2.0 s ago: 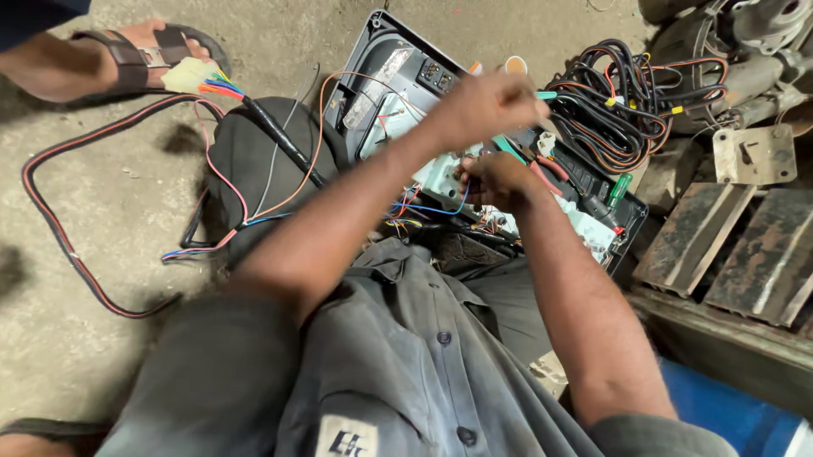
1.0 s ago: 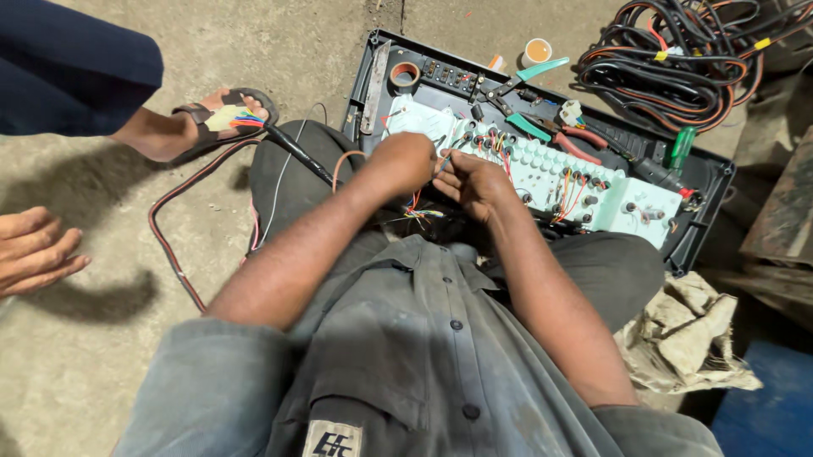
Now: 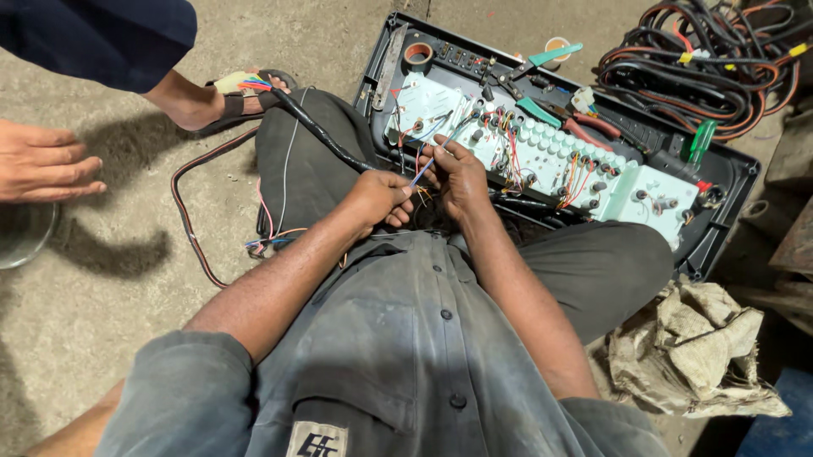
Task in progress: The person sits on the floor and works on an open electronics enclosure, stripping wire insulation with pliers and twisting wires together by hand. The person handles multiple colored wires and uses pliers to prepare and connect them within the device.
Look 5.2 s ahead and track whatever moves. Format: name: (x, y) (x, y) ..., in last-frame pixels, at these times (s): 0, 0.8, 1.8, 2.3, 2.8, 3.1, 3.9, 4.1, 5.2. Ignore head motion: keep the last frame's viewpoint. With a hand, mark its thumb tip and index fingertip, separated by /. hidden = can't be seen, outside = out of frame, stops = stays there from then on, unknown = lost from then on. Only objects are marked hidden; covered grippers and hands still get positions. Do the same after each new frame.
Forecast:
long blue wire: (420, 174) (394, 175) (387, 183) (428, 153) (419, 160) (424, 164) (427, 158) (430, 158) (424, 163)
long orange-brown wire: (344, 258) (345, 251) (344, 250) (350, 239) (354, 259) (353, 258) (363, 254) (364, 253) (356, 253)
left hand: (410, 188)/(415, 192) (358, 204)/(369, 206) (355, 199)/(364, 193) (416, 158)/(414, 157) (408, 168)/(410, 164) (415, 171)/(421, 157) (423, 165)/(420, 162) (424, 165)/(420, 165) (411, 169)/(414, 168)
right hand: (438, 143)/(435, 133) (455, 121)/(441, 117) (426, 174)/(426, 169) (432, 169)/(428, 171) (431, 173)/(425, 169) (428, 166)/(423, 163) (430, 163)/(424, 165) (431, 169)/(424, 166) (426, 175)/(422, 169)

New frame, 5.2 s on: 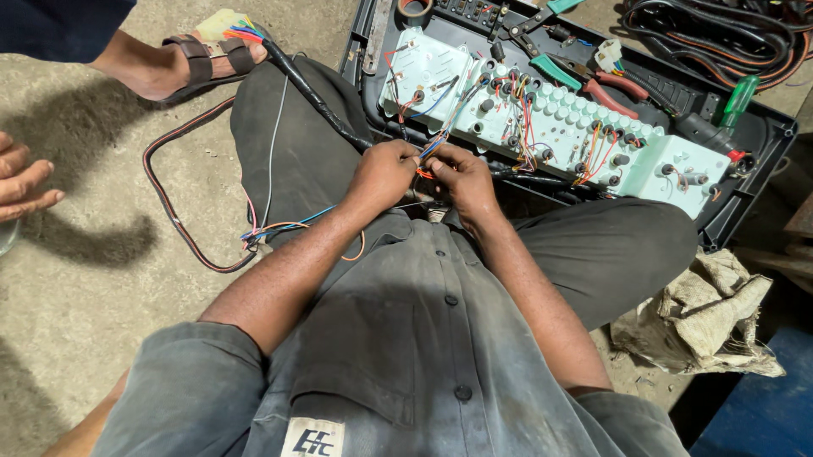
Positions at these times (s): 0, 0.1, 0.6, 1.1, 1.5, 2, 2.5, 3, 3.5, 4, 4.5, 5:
red-handled long-nose pliers: (607, 84) (607, 84) (607, 84) (588, 75) (684, 62) (644, 142) (461, 178) (457, 165) (449, 178) (439, 169) (462, 172) (465, 181)
long blue wire: (429, 149) (429, 149) (433, 134) (427, 135) (424, 137) (418, 144) (421, 145) (420, 147) (405, 140) (410, 147) (439, 163) (442, 176)
long orange-brown wire: (358, 255) (359, 256) (356, 256) (351, 254) (347, 256) (343, 259) (353, 265) (351, 267) (351, 266) (350, 266) (385, 242) (388, 250)
left hand: (415, 158)/(417, 155) (415, 157)/(417, 154) (417, 142)/(417, 143) (409, 145)/(411, 144) (407, 146)/(409, 152) (402, 152)/(402, 160) (412, 155)/(413, 161) (409, 163)/(411, 171) (392, 153)/(392, 158) (399, 157)/(399, 153) (432, 173)/(437, 180) (439, 183)/(439, 190)
right hand: (432, 163)/(426, 156) (432, 163)/(426, 156) (550, 117)/(549, 112) (587, 87)/(592, 84) (710, 87)/(693, 100) (586, 191)/(580, 207) (449, 213)/(447, 198) (440, 196)/(438, 193) (456, 229)/(439, 208) (442, 212)/(427, 191) (473, 215)/(463, 198) (481, 228)/(464, 212)

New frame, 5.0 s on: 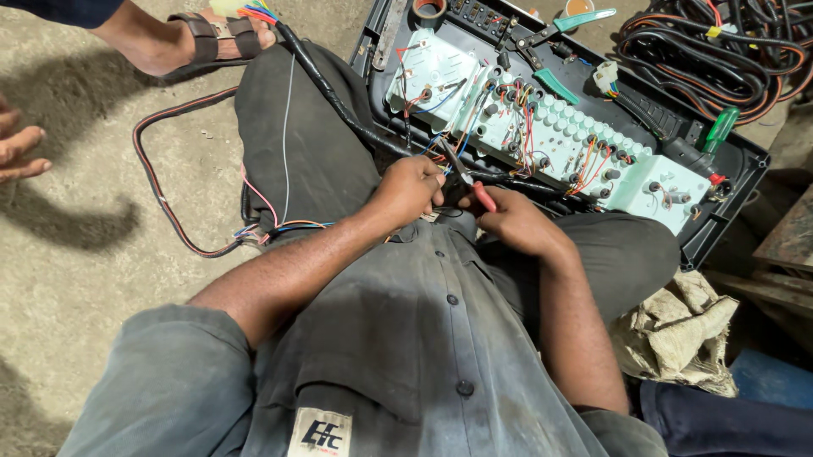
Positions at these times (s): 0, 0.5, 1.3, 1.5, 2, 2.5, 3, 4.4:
red-handled long-nose pliers: (467, 178) (458, 184) (457, 186) (460, 189) (557, 179) stops
long blue wire: (447, 170) (450, 177) (348, 202) (321, 211) hidden hidden hidden (395, 207)
long orange-brown wire: (387, 239) (391, 240) (361, 260) (341, 264) (349, 225) (485, 241) (455, 218) (385, 183)
left hand: (444, 177)/(443, 183) (441, 181)/(443, 189) (428, 203)/(433, 198) (421, 212)/(419, 205) (417, 189)/(416, 186) (475, 242)/(468, 234) (442, 216)/(432, 208) (444, 142)/(463, 141)
right hand: (481, 224)/(465, 207) (481, 222)/(457, 200) (466, 221)/(462, 225) (480, 231)/(455, 219) (534, 219)/(528, 196) (531, 211)/(527, 192) (533, 205)/(529, 188) (527, 210)/(527, 190)

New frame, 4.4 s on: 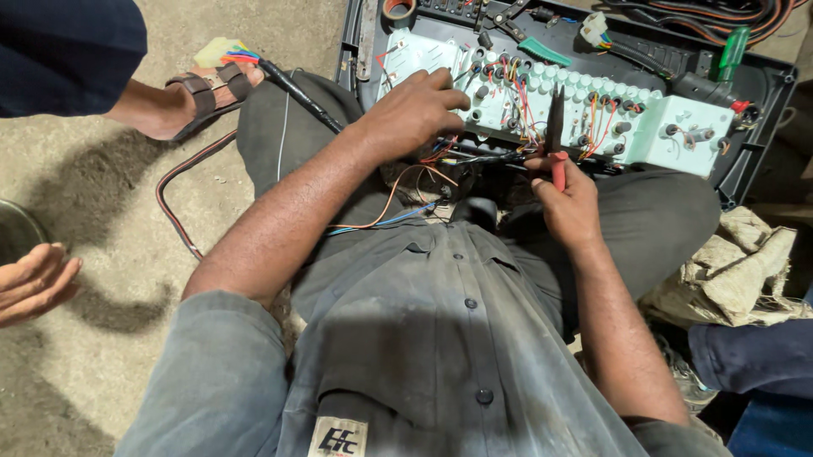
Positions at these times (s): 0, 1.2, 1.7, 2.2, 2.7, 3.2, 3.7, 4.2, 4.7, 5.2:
red-handled long-nose pliers: (555, 142) (515, 99) (502, 116) (544, 147) (549, 99) (538, 67) (527, 77) (521, 92) (552, 102) (603, 67)
left hand: (438, 135)/(456, 130) (499, 94)/(499, 88) (487, 86)/(481, 100) (424, 55)/(431, 35) (455, 34)/(463, 27) (506, 46)/(514, 43) (513, 72)/(514, 65) (511, 63)/(506, 68) (438, 18)/(449, 36) (424, 131)/(424, 118)
right hand: (537, 183)/(533, 163) (522, 143)/(527, 121) (498, 160)/(484, 146) (527, 190)/(518, 168) (535, 152)/(524, 125) (535, 116)/(540, 83) (527, 123)/(538, 102) (523, 135)/(508, 123) (547, 131)/(535, 121) (548, 106)/(567, 92)

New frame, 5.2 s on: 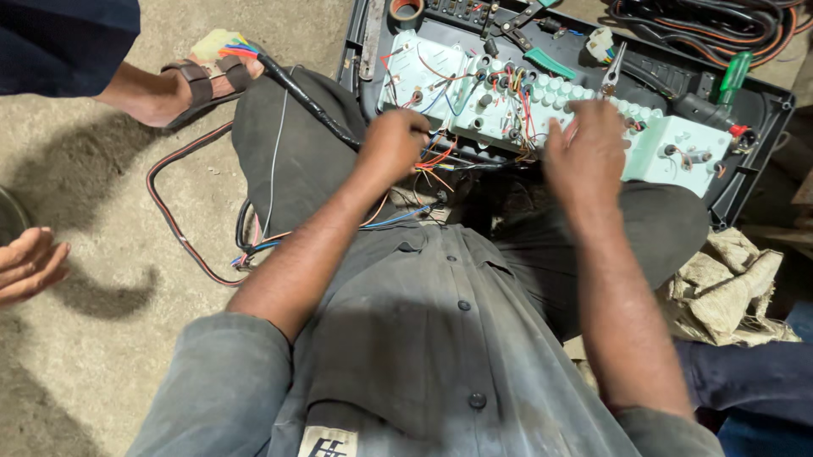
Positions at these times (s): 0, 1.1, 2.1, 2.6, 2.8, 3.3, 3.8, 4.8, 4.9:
red-handled long-nose pliers: (608, 86) (593, 112) stops
short blue wire: (451, 104) (453, 118) (467, 144) (484, 138) (479, 144) (457, 141) (456, 137) (449, 129) (450, 133)
left hand: (425, 138)/(426, 125) (415, 154)/(424, 142) (448, 172)/(455, 167) (444, 165)/(445, 160) (442, 166)/(447, 162) (447, 171)/(457, 159) (445, 170)/(452, 162) (440, 153)/(447, 145) (439, 153)/(447, 144)
right hand: (552, 123)/(572, 110) (465, 110)/(445, 120) (458, 172)/(454, 165) (481, 166)/(479, 166) (472, 166)/(470, 160) (456, 173)/(450, 167) (457, 169)/(459, 169) (446, 157)/(447, 150) (443, 160)/(446, 150)

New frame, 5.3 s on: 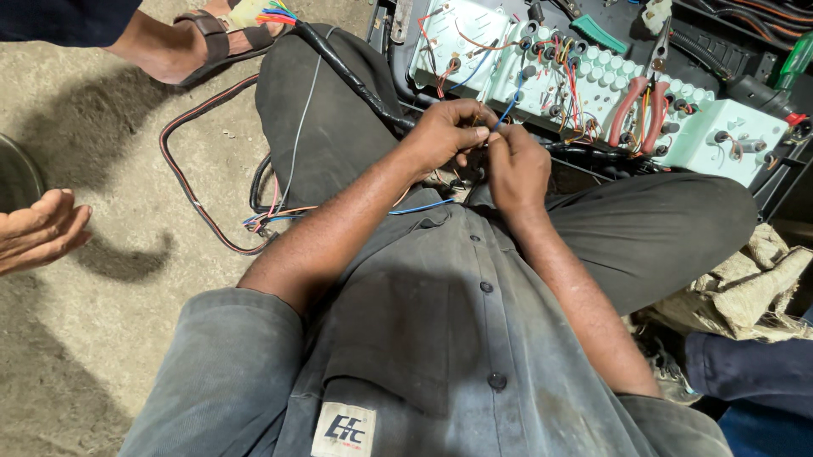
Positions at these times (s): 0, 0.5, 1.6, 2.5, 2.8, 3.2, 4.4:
left hand: (485, 134)/(495, 127) (485, 132)/(490, 127) (481, 132)/(487, 126) (480, 131)/(486, 126) (481, 132)/(487, 126) (480, 131)/(488, 123) (472, 116)/(478, 109)
right hand: (498, 136)/(494, 140) (496, 145)/(501, 134) (493, 132)/(485, 141) (487, 133)/(478, 142) (486, 146)/(491, 142) (492, 142)/(489, 143) (461, 45)/(462, 29)

